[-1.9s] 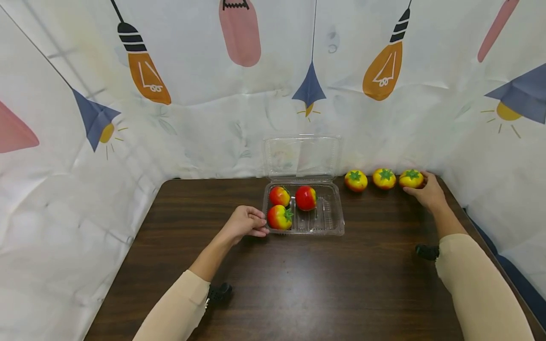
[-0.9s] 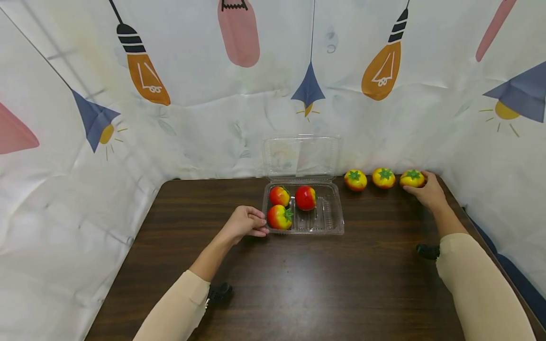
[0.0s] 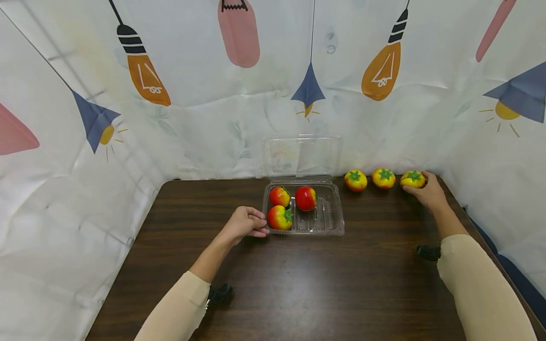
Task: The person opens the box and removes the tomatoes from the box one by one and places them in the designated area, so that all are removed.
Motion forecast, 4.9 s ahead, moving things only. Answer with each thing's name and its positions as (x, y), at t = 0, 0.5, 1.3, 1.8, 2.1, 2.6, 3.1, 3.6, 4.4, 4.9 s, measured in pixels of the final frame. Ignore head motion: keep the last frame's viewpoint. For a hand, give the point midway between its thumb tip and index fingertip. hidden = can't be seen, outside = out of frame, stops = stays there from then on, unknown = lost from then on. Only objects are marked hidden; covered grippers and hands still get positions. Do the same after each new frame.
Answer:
right hand: (412, 177) (415, 178) (408, 177) (382, 182) (365, 184) (340, 184) (317, 191) (301, 195) (297, 197) (294, 202)

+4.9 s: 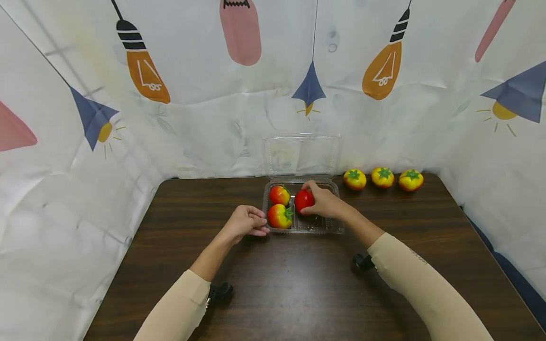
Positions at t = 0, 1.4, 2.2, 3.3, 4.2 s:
red and yellow tomato: (305, 201) (304, 203) (303, 203) (305, 198) (326, 193)
right hand: (294, 201) (289, 205) (291, 206) (293, 200) (312, 195)

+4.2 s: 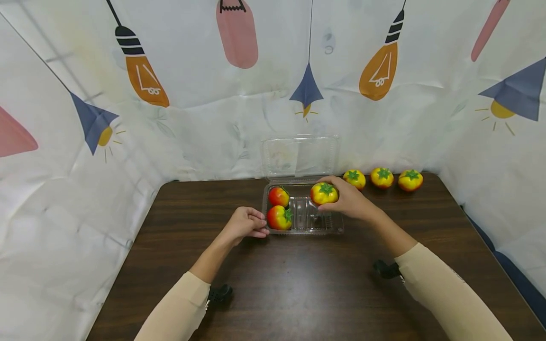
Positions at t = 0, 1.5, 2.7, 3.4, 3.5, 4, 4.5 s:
red and yellow tomato: (324, 194) (364, 196) (361, 201) stops
right hand: (310, 196) (352, 197) (353, 202) stops

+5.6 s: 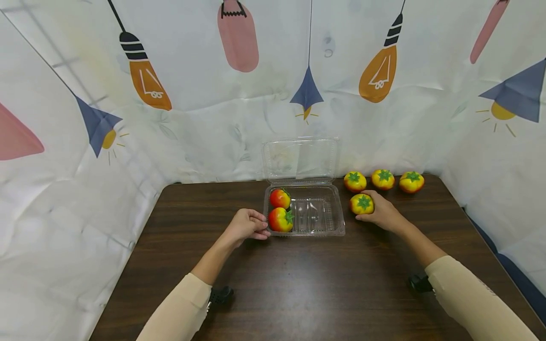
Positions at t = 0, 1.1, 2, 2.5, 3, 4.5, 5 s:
right hand: (353, 205) (356, 204) (351, 192) (325, 195) (301, 195) (275, 200) (272, 202)

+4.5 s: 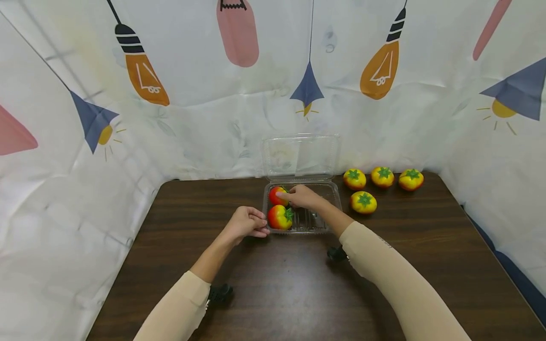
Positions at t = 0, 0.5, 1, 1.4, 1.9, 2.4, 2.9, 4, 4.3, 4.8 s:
red and yellow tomato: (278, 196) (278, 196) (279, 196) (279, 195) (283, 195) (288, 195) (294, 193) (335, 182) (349, 181) (373, 183)
right hand: (274, 198) (272, 199) (272, 199) (272, 198) (276, 196) (281, 193) (287, 191) (327, 180) (341, 179) (366, 179)

